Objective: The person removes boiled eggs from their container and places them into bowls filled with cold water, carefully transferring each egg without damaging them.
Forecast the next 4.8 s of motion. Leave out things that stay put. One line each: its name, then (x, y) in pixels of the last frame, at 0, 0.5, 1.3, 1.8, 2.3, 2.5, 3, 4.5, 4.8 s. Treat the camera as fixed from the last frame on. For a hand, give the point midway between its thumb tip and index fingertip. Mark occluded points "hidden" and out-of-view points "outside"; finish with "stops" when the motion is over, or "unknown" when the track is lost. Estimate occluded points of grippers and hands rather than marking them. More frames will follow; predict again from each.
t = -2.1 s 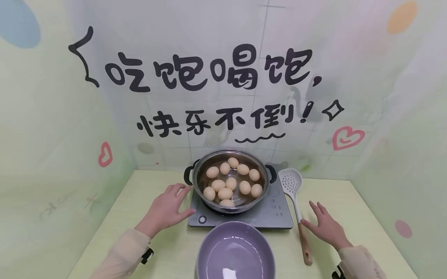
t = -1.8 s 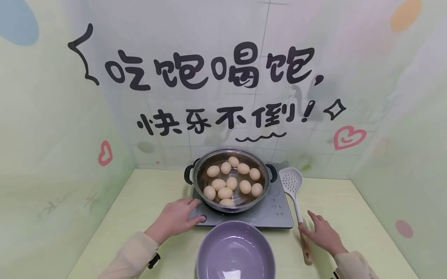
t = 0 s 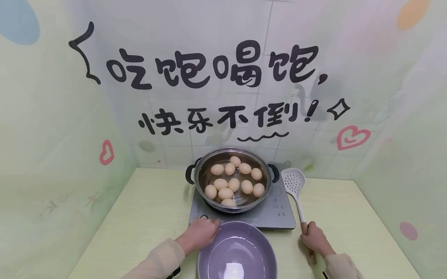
white slotted spoon with wooden handle: (300, 208) (300, 208) (303, 206) (313, 202) (320, 191) (317, 186) (299, 178) (271, 194) (269, 199)
right hand: (299, 233) (300, 228) (304, 222) (317, 220) (328, 211) (327, 206) (314, 195) (285, 203) (282, 207)

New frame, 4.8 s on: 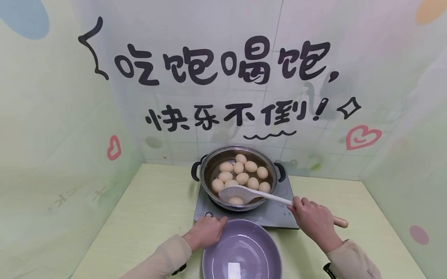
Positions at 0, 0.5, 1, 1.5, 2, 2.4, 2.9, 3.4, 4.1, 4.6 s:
white slotted spoon with wooden handle: (276, 198) (275, 198) (274, 196) (272, 196) (274, 196) (286, 197) (301, 208) (301, 236) (295, 260) (290, 264)
light brown boiled egg: (236, 201) (235, 200) (232, 198) (230, 195) (231, 191) (241, 188) (253, 198) (248, 231) (243, 263) (241, 278)
right hand: (289, 207) (288, 206) (285, 203) (284, 200) (286, 201) (302, 206) (320, 220) (321, 247) (312, 269) (309, 272)

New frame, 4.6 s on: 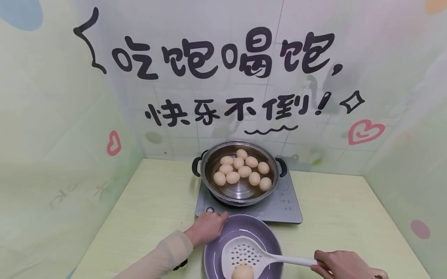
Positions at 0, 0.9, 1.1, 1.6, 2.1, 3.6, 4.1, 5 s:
white slotted spoon with wooden handle: (291, 260) (293, 248) (297, 233) (291, 180) (296, 164) (292, 169) (289, 174) (278, 184)
light brown boiled egg: (265, 184) (265, 184) (265, 184) (265, 184) (265, 184) (260, 190) (253, 194) (235, 193)
right hand: (310, 268) (312, 258) (313, 244) (306, 193) (310, 170) (302, 170) (302, 175) (291, 186)

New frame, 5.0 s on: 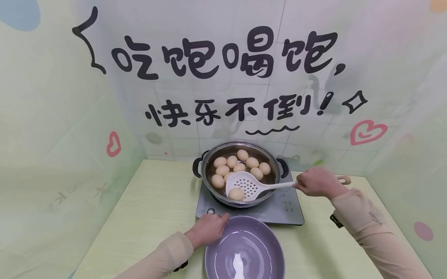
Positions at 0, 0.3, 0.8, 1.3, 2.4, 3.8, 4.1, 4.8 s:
white slotted spoon with wooden handle: (280, 185) (276, 187) (278, 186) (286, 185) (305, 213) (295, 245) (295, 245) (294, 238)
light brown boiled egg: (236, 195) (231, 189) (233, 182) (240, 177) (250, 200) (245, 262) (247, 265) (254, 265)
right hand: (293, 187) (289, 189) (292, 189) (303, 190) (328, 223) (314, 250) (313, 250) (312, 243)

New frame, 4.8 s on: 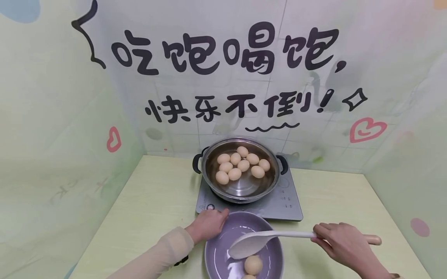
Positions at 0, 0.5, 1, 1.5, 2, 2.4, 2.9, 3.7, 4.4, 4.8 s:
white slotted spoon with wooden handle: (293, 234) (294, 223) (292, 179) (283, 161) (278, 168) (277, 178) (276, 184) (276, 188) (277, 189) (284, 188)
light brown boiled egg: (235, 174) (235, 174) (235, 174) (235, 174) (232, 181) (231, 191) (234, 193) (234, 191) (234, 185) (240, 180)
right hand: (311, 239) (312, 229) (309, 189) (294, 169) (286, 175) (287, 184) (288, 191) (289, 193) (289, 195) (297, 196)

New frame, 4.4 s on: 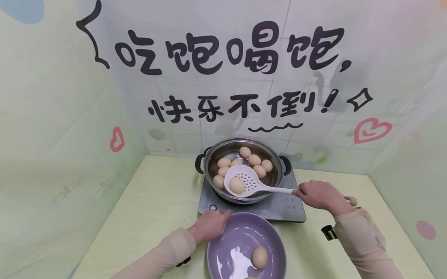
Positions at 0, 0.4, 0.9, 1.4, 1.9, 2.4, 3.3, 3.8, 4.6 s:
white slotted spoon with wooden handle: (280, 190) (287, 189) (299, 200) (309, 220) (302, 240) (296, 247) (293, 239) (295, 231) (299, 212)
light brown boiled egg: (237, 185) (243, 181) (255, 186) (259, 206) (250, 229) (246, 244) (244, 264) stops
right hand: (293, 196) (301, 197) (318, 212) (331, 234) (324, 252) (317, 258) (311, 248) (314, 239) (315, 225)

